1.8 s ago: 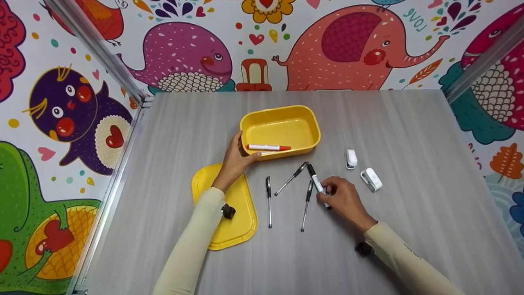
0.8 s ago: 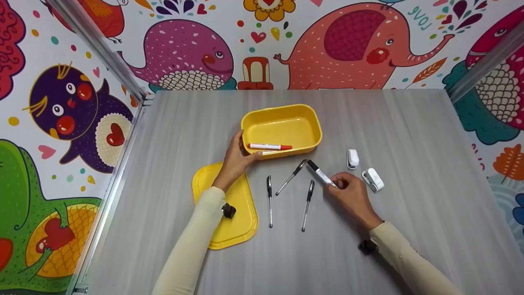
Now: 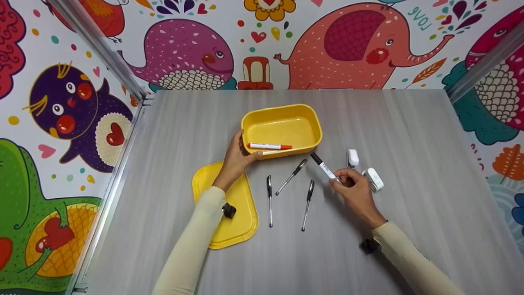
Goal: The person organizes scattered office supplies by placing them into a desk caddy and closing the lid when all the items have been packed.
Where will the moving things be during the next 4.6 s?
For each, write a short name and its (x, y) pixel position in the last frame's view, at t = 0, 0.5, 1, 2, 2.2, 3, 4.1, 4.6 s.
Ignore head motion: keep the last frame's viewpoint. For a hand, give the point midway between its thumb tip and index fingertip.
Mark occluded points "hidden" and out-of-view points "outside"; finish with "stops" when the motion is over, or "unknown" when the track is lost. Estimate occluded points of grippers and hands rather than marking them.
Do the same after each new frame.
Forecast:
white marker with black cap: (327, 170) (328, 167) (326, 160) (310, 142) (307, 140) (296, 135) (281, 129) (275, 127)
right hand: (332, 183) (333, 178) (330, 169) (314, 151) (311, 149) (301, 143) (285, 137) (279, 134)

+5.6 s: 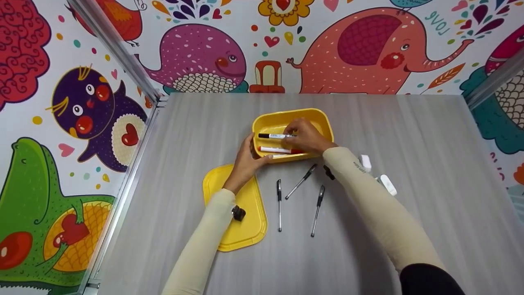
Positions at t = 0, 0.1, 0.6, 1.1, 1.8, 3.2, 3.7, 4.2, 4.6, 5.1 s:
right hand: (282, 143) (280, 144) (282, 146) (293, 141) (305, 145) (318, 189) (324, 197) (321, 200) (318, 199) (318, 203)

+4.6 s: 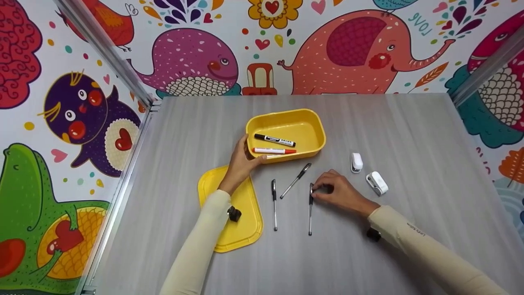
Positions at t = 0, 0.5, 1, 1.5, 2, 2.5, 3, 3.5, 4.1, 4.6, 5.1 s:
clear pen with black cap: (311, 209) (311, 209) (312, 209) (317, 203) (314, 198) (307, 192) (308, 184) (310, 174) (312, 162) (314, 148) (309, 136)
right hand: (312, 197) (313, 201) (309, 202) (310, 199) (304, 196) (296, 192) (298, 184) (301, 174) (304, 162) (303, 149) (299, 137)

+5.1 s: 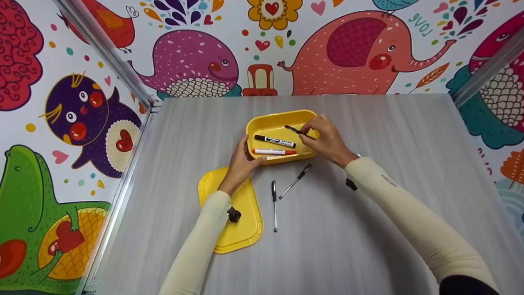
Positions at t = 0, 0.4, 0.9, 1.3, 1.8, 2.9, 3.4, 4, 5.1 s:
clear pen with black cap: (309, 137) (307, 131) (303, 127) (297, 128) (292, 134) stops
right hand: (299, 138) (297, 132) (291, 128) (286, 131) (283, 139) (285, 139) (287, 144) (296, 158) (308, 179)

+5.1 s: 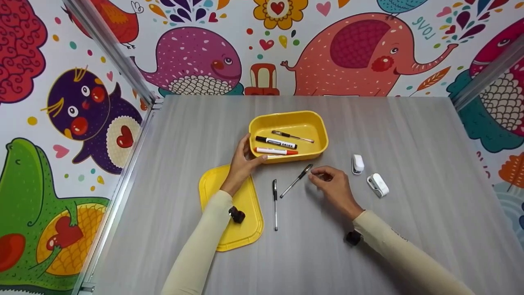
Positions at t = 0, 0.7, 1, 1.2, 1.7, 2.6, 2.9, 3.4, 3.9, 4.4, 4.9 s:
clear pen with black cap: (296, 180) (296, 180) (296, 180) (296, 180) (297, 183) (301, 183) (303, 183) (307, 180) (311, 168) (308, 155) (307, 139)
right hand: (309, 179) (310, 173) (305, 175) (300, 179) (301, 184) (305, 188) (307, 189) (311, 185) (315, 174) (312, 162) (311, 145)

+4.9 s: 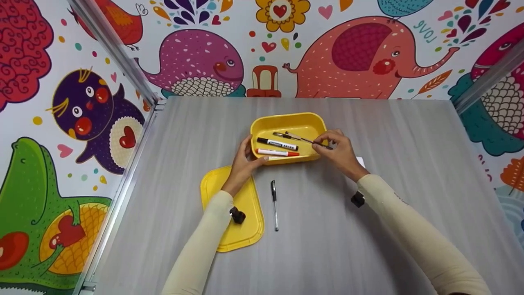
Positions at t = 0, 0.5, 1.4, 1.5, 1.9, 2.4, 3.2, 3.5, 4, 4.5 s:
clear pen with black cap: (309, 141) (303, 134) (293, 128) (292, 129) (286, 129) (285, 130) (284, 142) stops
right hand: (313, 147) (306, 140) (297, 135) (296, 134) (289, 136) (287, 137) (291, 136) (295, 139) (293, 151) (287, 166)

